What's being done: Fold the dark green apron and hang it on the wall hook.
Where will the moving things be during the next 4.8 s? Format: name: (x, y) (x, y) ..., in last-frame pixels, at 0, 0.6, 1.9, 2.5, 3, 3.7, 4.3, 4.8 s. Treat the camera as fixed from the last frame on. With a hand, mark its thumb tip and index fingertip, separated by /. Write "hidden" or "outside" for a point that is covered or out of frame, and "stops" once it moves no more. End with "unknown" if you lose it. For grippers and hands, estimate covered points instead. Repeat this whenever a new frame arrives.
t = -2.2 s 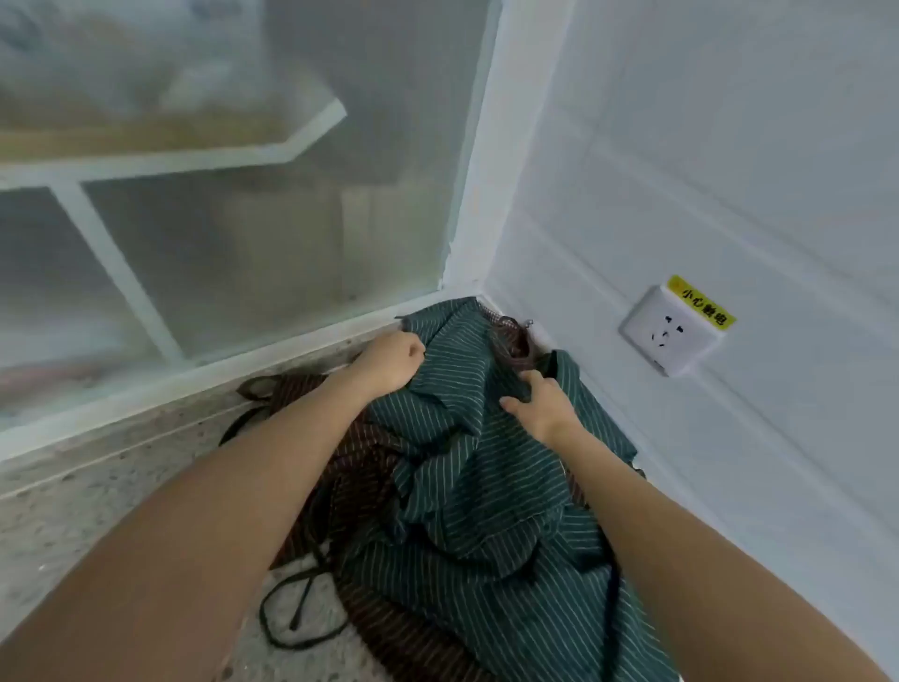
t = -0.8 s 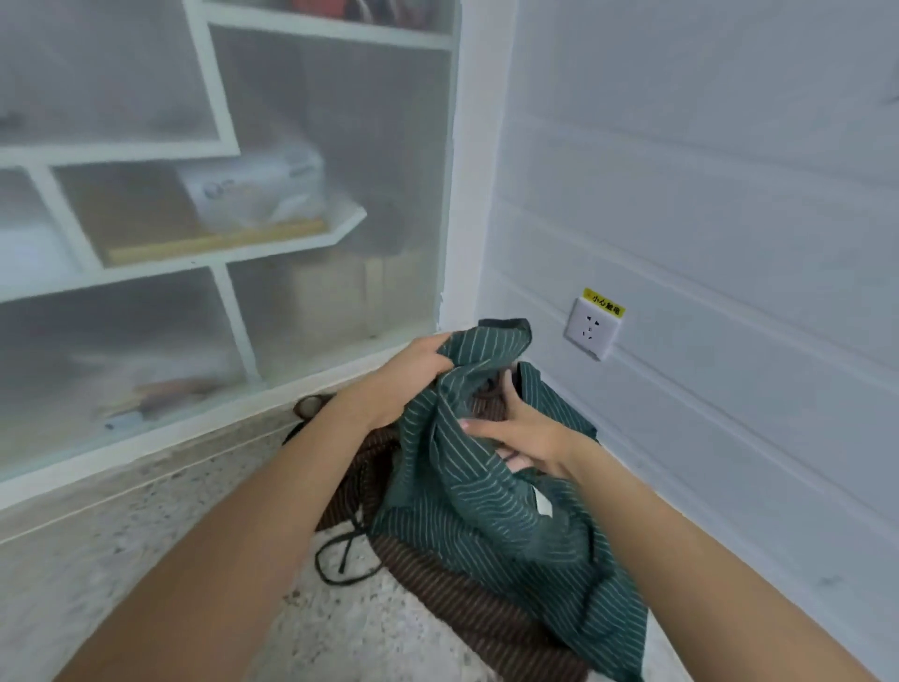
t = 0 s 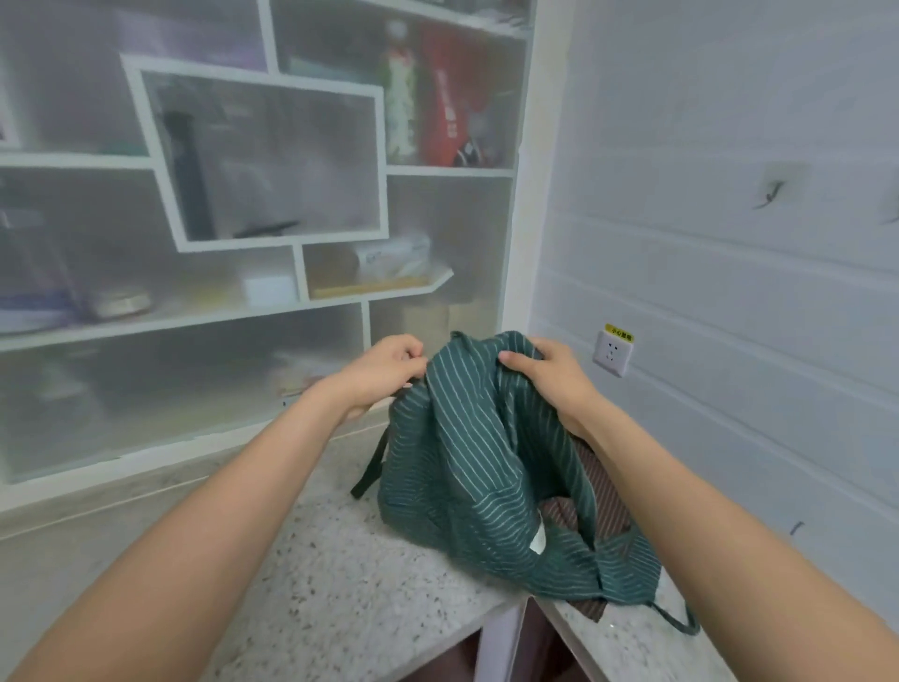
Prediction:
dark green striped apron: (478, 471) (412, 450) (333, 411) (324, 420) (317, 478) (281, 490) (359, 472) (311, 450)
left hand: (425, 368)/(421, 369) (337, 300)/(349, 304) (237, 251)/(258, 275) (310, 239)/(315, 205) (320, 223)/(300, 253) (251, 237)/(306, 326) (327, 321)/(338, 361) (238, 262)/(262, 210)
right hand: (500, 355)/(490, 358) (440, 397)/(459, 389) (433, 325)/(428, 347) (357, 225)/(351, 240) (301, 349)/(343, 353) (330, 303)/(308, 298) (364, 274)/(341, 235) (408, 296)/(393, 295)

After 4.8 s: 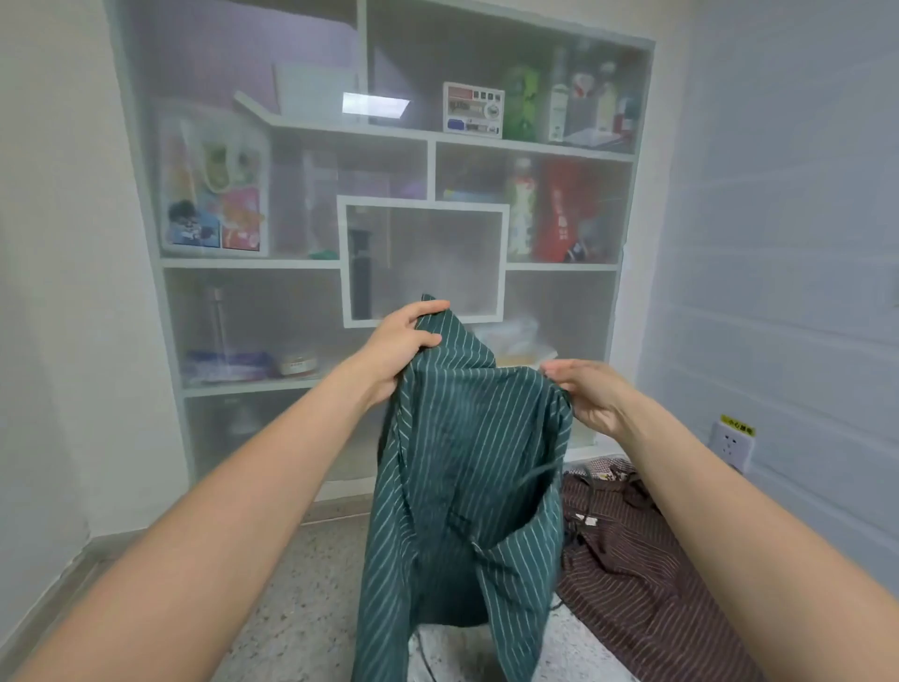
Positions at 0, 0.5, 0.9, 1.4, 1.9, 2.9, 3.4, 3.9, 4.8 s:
dark green striped apron: (466, 492) (431, 508) (426, 547) (354, 558) (326, 545) (350, 641) (359, 611) (349, 621) (315, 625)
left hand: (433, 343)/(451, 308) (372, 347)/(403, 297) (309, 406)/(350, 334) (277, 481)/(284, 399) (276, 476)/(287, 434) (307, 611)/(315, 551) (367, 666)/(371, 588) (342, 673)/(335, 676) outside
right hand: (547, 375)/(534, 373) (494, 401)/(474, 363) (481, 392)/(468, 316) (406, 444)/(382, 384) (366, 452)/(351, 426) (403, 594)/(386, 554) (455, 638)/(438, 577) (397, 679)/(411, 667) (401, 674)/(393, 674)

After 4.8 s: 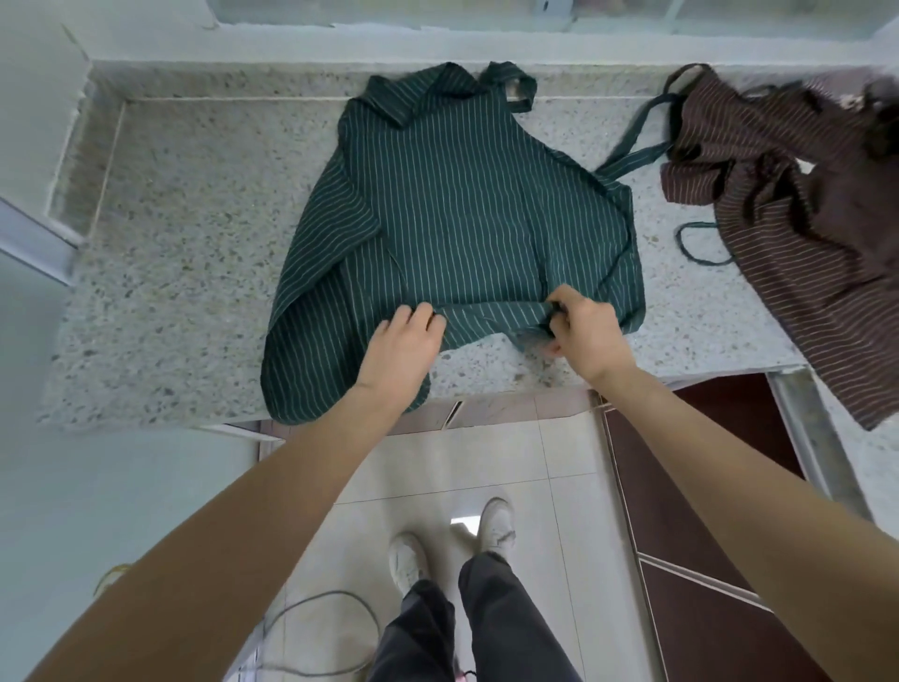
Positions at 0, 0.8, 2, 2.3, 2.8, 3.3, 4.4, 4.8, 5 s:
dark green striped apron: (449, 239) (456, 277) (465, 267) (506, 261) (542, 251) (555, 253) (553, 260) (547, 256) (559, 259)
left hand: (408, 350)/(433, 312) (409, 395)/(400, 400) (384, 362)/(379, 298) (505, 325)/(486, 243) (616, 330)/(601, 263) (578, 363)/(575, 301) (579, 363)/(574, 301) (581, 359)/(578, 303) (609, 301)/(597, 282)
right hand: (562, 312)/(548, 308) (540, 373)/(543, 361) (461, 358)/(466, 308) (554, 313)/(563, 262) (653, 335)/(654, 327) (662, 351)/(668, 341) (651, 331)/(658, 342) (667, 352)/(657, 319) (655, 388)/(644, 321)

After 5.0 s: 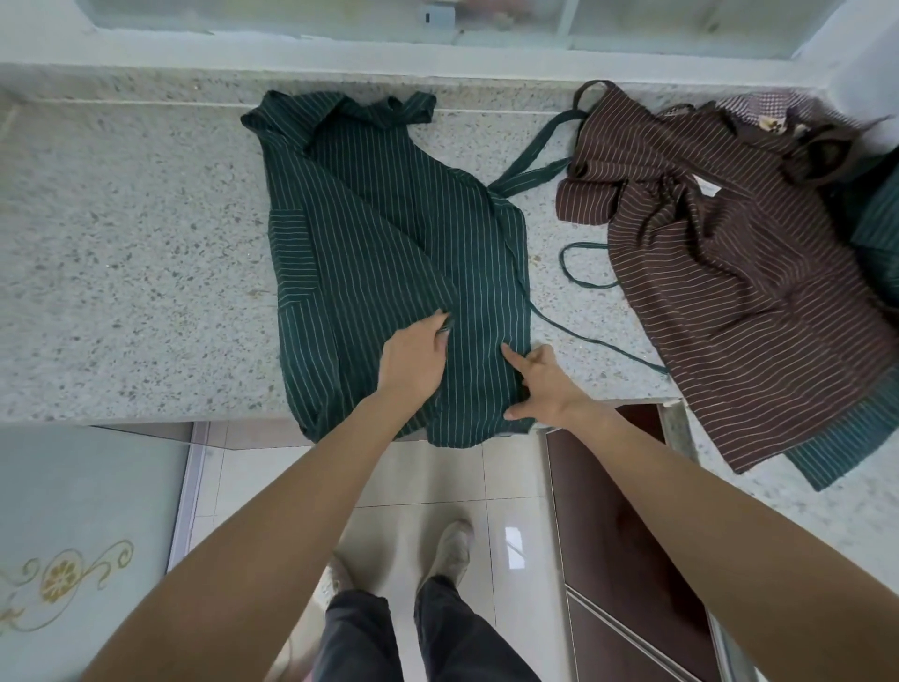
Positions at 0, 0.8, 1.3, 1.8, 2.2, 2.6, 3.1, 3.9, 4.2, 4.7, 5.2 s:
dark green striped apron: (400, 274) (430, 292) (419, 288) (425, 287) (424, 289) (425, 290) (421, 299) (409, 280) (410, 283) (404, 272) (414, 285)
left hand: (440, 321)/(439, 301) (354, 355)/(317, 337) (348, 339)/(309, 341) (365, 364)/(332, 358) (346, 365)/(329, 367) (350, 359)/(309, 351) (330, 262)/(310, 253) (321, 257)/(303, 224) (325, 212)/(305, 208) (310, 228)/(295, 205) (360, 224)/(358, 174)
right hand: (503, 415)/(506, 343) (525, 350)/(524, 355) (523, 358)/(522, 365) (542, 357)/(530, 356) (534, 378)/(535, 368) (544, 378)/(546, 345) (473, 282)/(496, 278) (466, 222)/(466, 179) (446, 190)/(454, 214) (459, 201)/(456, 127) (505, 211)/(505, 208)

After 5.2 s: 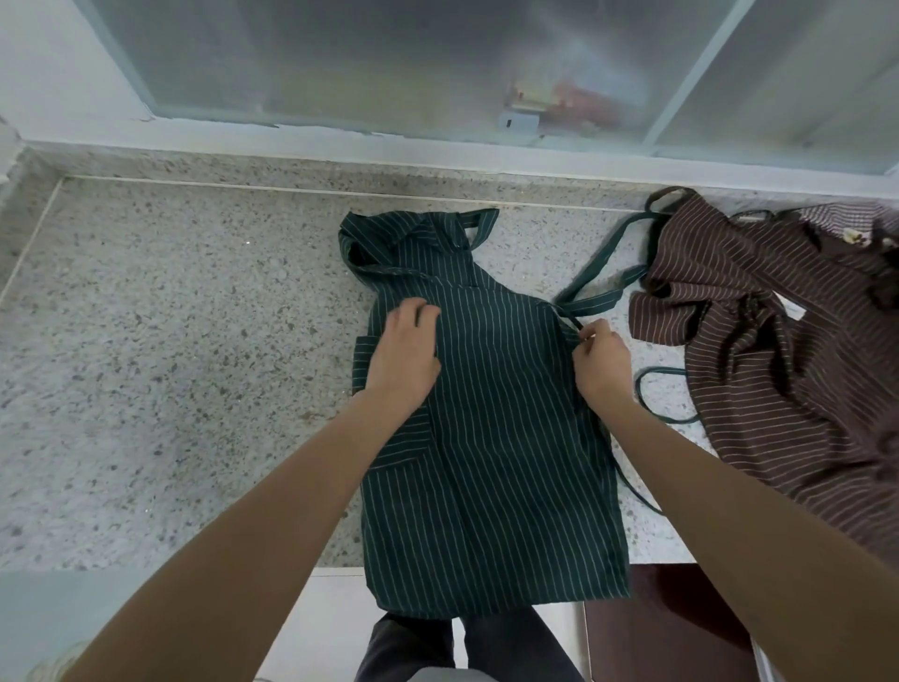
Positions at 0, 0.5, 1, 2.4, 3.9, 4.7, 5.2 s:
dark green striped apron: (485, 422) (490, 419) (488, 419) (483, 423) (489, 419) (502, 420) (505, 418)
left hand: (432, 355)/(433, 301) (454, 427)/(463, 339) (454, 427)/(461, 340) (394, 314)/(385, 321) (400, 323)/(381, 288) (502, 447)/(496, 357) (504, 449)/(495, 358)
right hand: (586, 343)/(584, 335) (605, 333)/(616, 321) (571, 331)/(569, 319) (586, 320)/(577, 326) (562, 366)/(584, 311) (608, 393)/(596, 403) (586, 449)/(592, 440)

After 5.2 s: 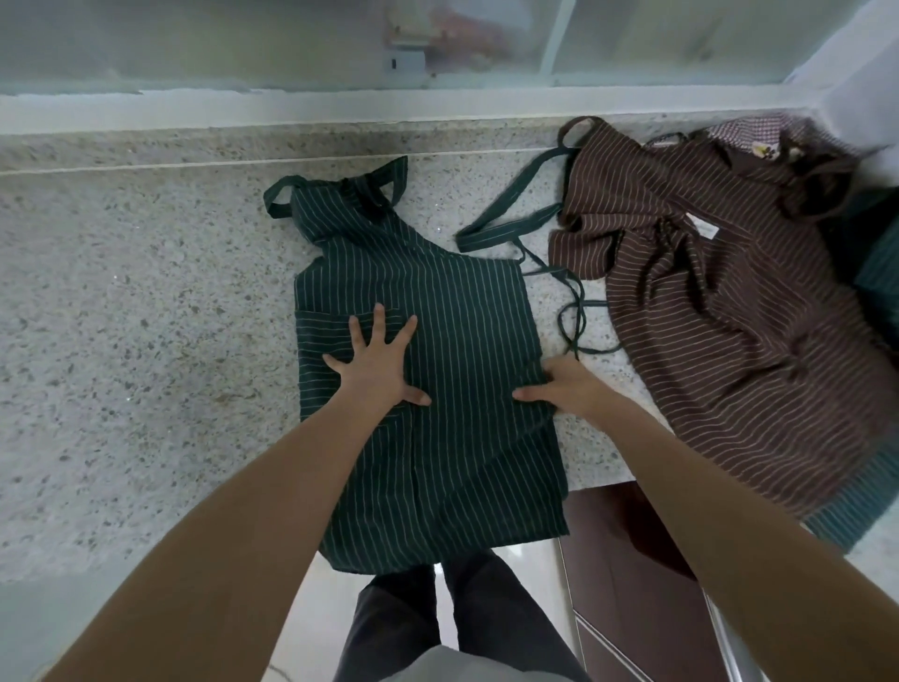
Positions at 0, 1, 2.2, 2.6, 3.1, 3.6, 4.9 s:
dark green striped apron: (428, 373) (429, 374) (413, 366) (400, 348) (393, 303) (387, 291) (391, 285)
left hand: (429, 403)/(413, 315) (452, 454)/(444, 366) (287, 177)/(303, 220) (314, 159)/(310, 178) (310, 111)/(292, 57) (328, 32)/outside (326, 83)/(305, 64)
right hand: (509, 391)/(520, 382) (521, 433)/(542, 388) (380, 200)/(386, 194) (368, 173)/(381, 181) (359, 71)/(364, 67) (344, 105)/(359, 46) (375, 108)/(379, 104)

